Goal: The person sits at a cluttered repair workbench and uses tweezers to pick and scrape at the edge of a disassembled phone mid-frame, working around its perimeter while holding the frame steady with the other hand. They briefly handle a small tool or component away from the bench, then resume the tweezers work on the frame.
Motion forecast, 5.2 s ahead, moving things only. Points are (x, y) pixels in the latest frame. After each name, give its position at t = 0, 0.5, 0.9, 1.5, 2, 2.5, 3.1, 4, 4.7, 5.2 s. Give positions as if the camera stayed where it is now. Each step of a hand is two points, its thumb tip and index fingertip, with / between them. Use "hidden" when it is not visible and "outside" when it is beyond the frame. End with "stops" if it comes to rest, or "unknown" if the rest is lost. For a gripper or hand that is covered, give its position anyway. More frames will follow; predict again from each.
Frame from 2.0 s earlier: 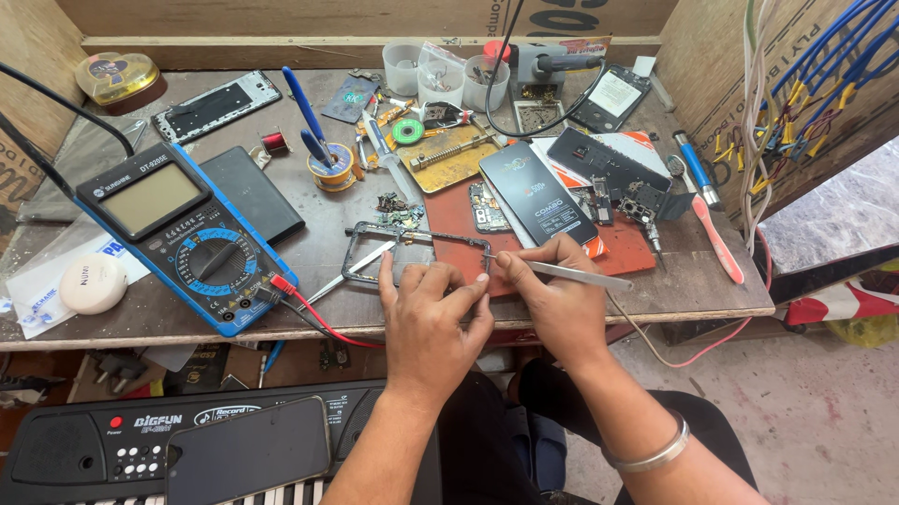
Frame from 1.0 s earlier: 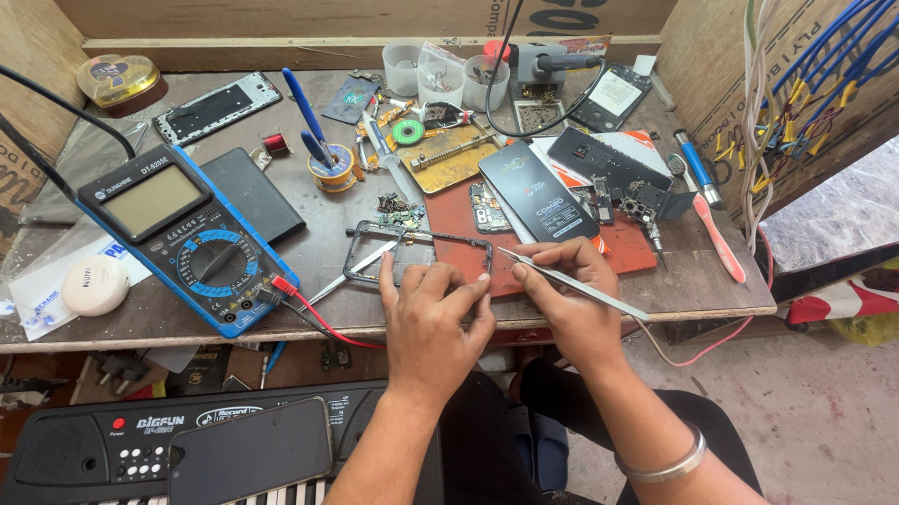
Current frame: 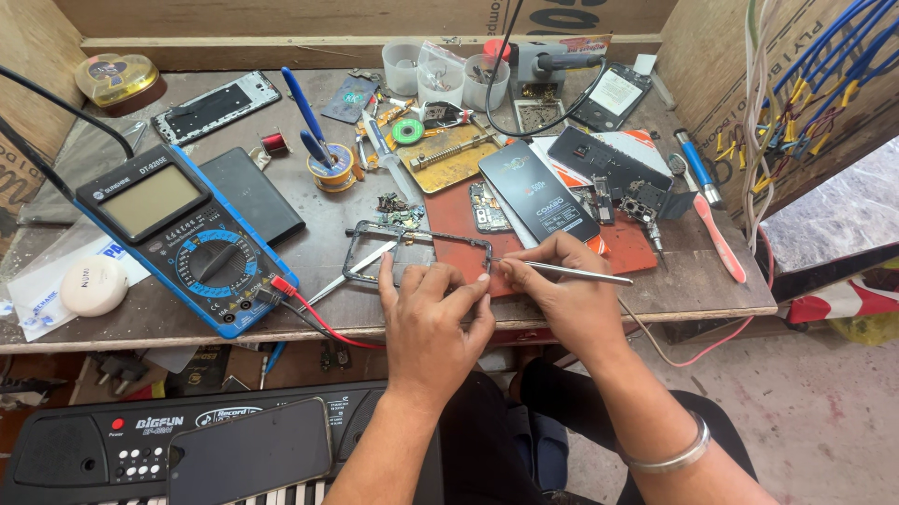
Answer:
right hand: (510, 264)/(518, 265) (510, 248)/(523, 262) (512, 247)/(524, 258) (511, 249)/(525, 257) (530, 264)/(543, 256) (519, 272)/(528, 258) (513, 273)/(522, 265) (508, 267)/(515, 264) (510, 271)/(517, 269) (533, 279)/(539, 279)

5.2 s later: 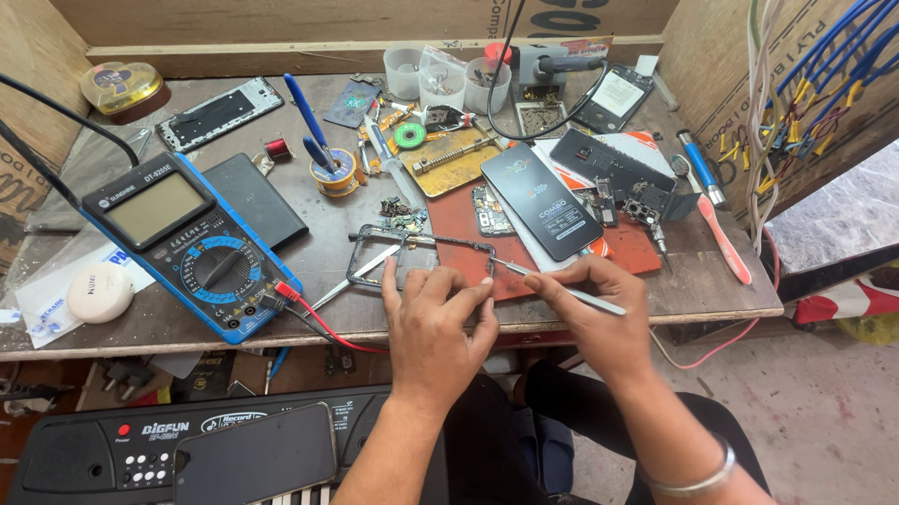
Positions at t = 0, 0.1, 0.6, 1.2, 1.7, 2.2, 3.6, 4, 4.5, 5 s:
flat silver tweezers: (559, 286) (559, 287) (550, 284) (548, 283) (548, 283) (549, 289) (546, 293) (534, 296) stops
left hand: (488, 302)/(487, 289) (489, 302)/(488, 288) (487, 301)/(487, 287) (488, 300)/(488, 288) (488, 300)/(488, 287) (488, 301)/(488, 288) (479, 305)/(483, 283) (474, 305)/(486, 284) (472, 306)/(485, 284) (467, 303)/(463, 283)
right hand: (537, 282)/(543, 281) (545, 291)/(545, 281) (568, 301)/(562, 280) (549, 290)/(556, 278) (547, 290)/(558, 285) (539, 303)/(550, 270) (538, 303)/(527, 276) (533, 302)/(533, 285) (532, 299)/(540, 295) (535, 301)/(542, 298)

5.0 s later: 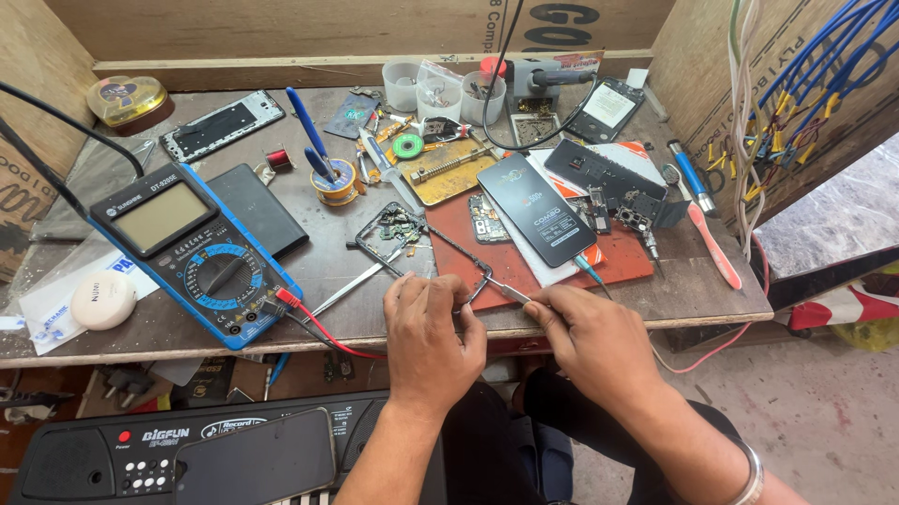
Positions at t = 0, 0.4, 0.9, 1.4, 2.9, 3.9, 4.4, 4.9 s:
flat silver tweezers: (531, 302) (540, 309) (540, 307) (539, 305) (534, 300) (531, 372) (554, 409) (552, 473)
left hand: (464, 309)/(461, 290) (465, 308)/(461, 290) (464, 310)/(463, 290) (462, 311)/(466, 281) (459, 311)/(469, 284) (479, 331)/(476, 325) (544, 406)/(552, 396) (519, 451)/(530, 446)
right hand: (531, 308)/(539, 304) (527, 318)/(541, 303) (530, 312)/(543, 301) (530, 315)/(546, 298) (548, 300)/(540, 312) (547, 387)/(520, 386) (578, 432)/(549, 423) outside/(549, 491)

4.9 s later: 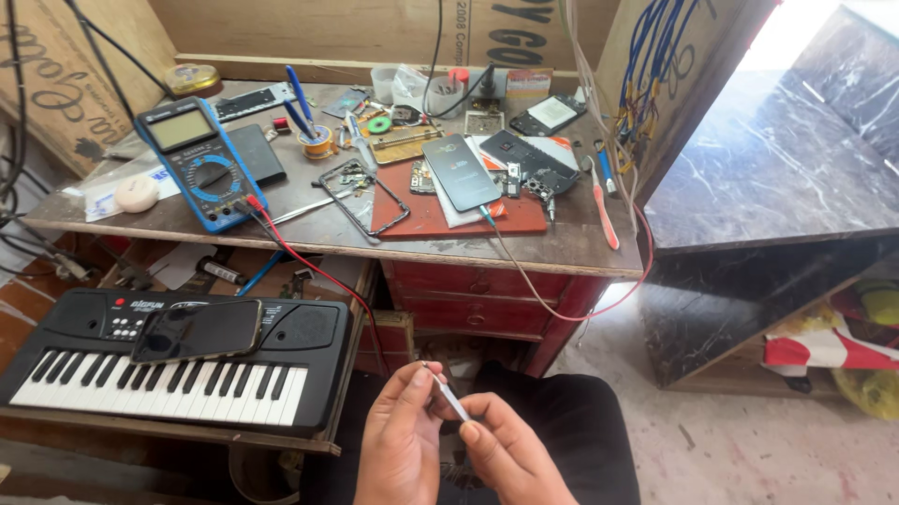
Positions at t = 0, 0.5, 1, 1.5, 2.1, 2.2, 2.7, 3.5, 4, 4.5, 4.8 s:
flat silver tweezers: (452, 401) (402, 408) (385, 416) (412, 403) (458, 373) (454, 363) (452, 377) (450, 396) (465, 397) (463, 407) (460, 413)
left hand: (422, 370)/(433, 369) (356, 378)/(369, 371) (336, 384)/(354, 377) (368, 362)/(384, 355) (418, 326)/(432, 323) (418, 318)/(431, 316) (461, 368)/(462, 364) (232, 302)/(243, 312) (447, 377)/(456, 342) (444, 386)/(453, 358) (441, 387)/(448, 369)
right hand: (469, 428)/(449, 419) (414, 438)/(402, 426) (399, 447)/(390, 429) (423, 434)/(415, 415) (465, 401)/(450, 387) (472, 391)/(450, 383) (463, 396)/(453, 390) (451, 409)/(448, 421) (472, 415)/(448, 420) (470, 428)/(440, 427) (472, 432)/(457, 418)

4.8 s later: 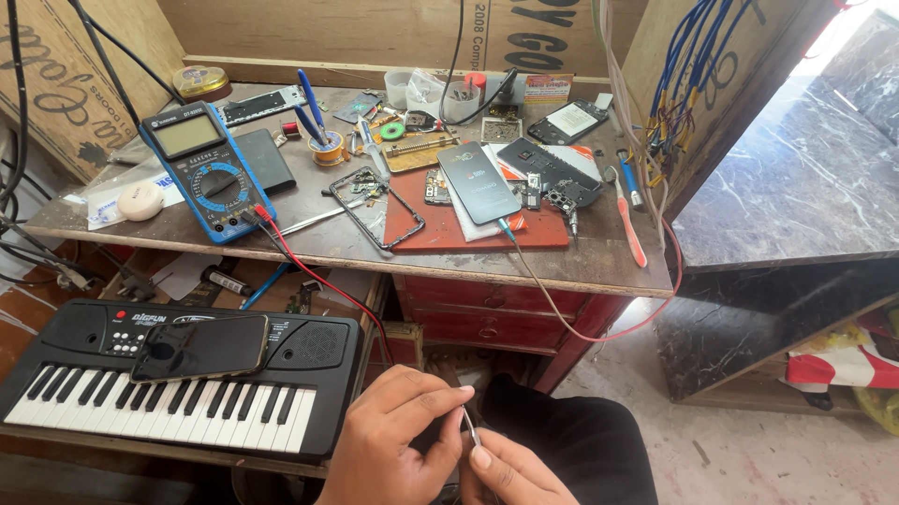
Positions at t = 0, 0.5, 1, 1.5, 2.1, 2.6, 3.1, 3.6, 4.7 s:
flat silver tweezers: (472, 432) (464, 440) (477, 451) (485, 439) (469, 456) (478, 451) hidden hidden hidden
left hand: (457, 413)/(466, 394) (444, 422)/(444, 411) (346, 363)/(346, 353) (470, 431)/(476, 404) (452, 439)/(453, 427) (465, 445)/(464, 435) (482, 450)/(476, 442) (477, 450)/(469, 444) (487, 438)/(488, 430)
right hand: (485, 454)/(468, 437) (473, 468)/(467, 445) (480, 469)/(463, 490) (498, 463)/(467, 470) (481, 477)/(458, 491) (489, 458)/(469, 457) (495, 449)/(486, 466) (488, 452)/(474, 457) (496, 439)/(491, 437)

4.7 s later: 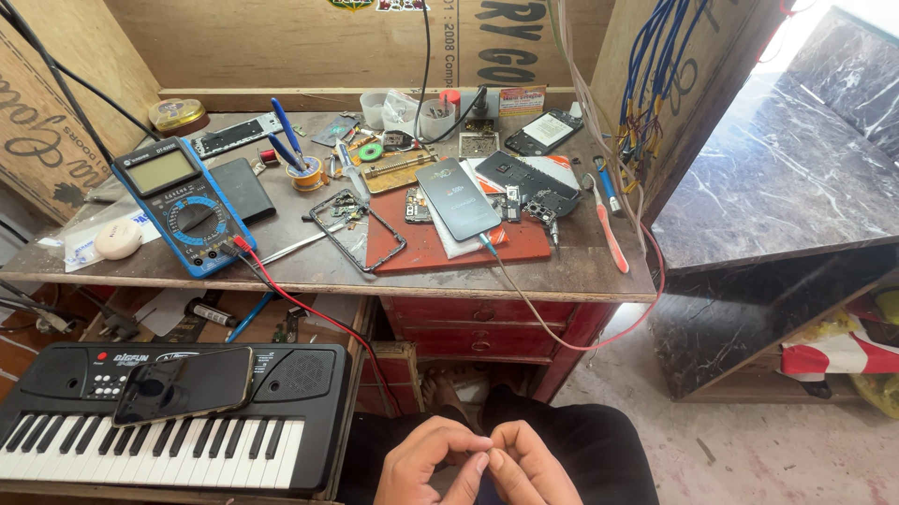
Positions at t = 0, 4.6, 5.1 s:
right hand: (494, 455)/(489, 453) (478, 392)/(485, 392) (499, 399)/(500, 398)

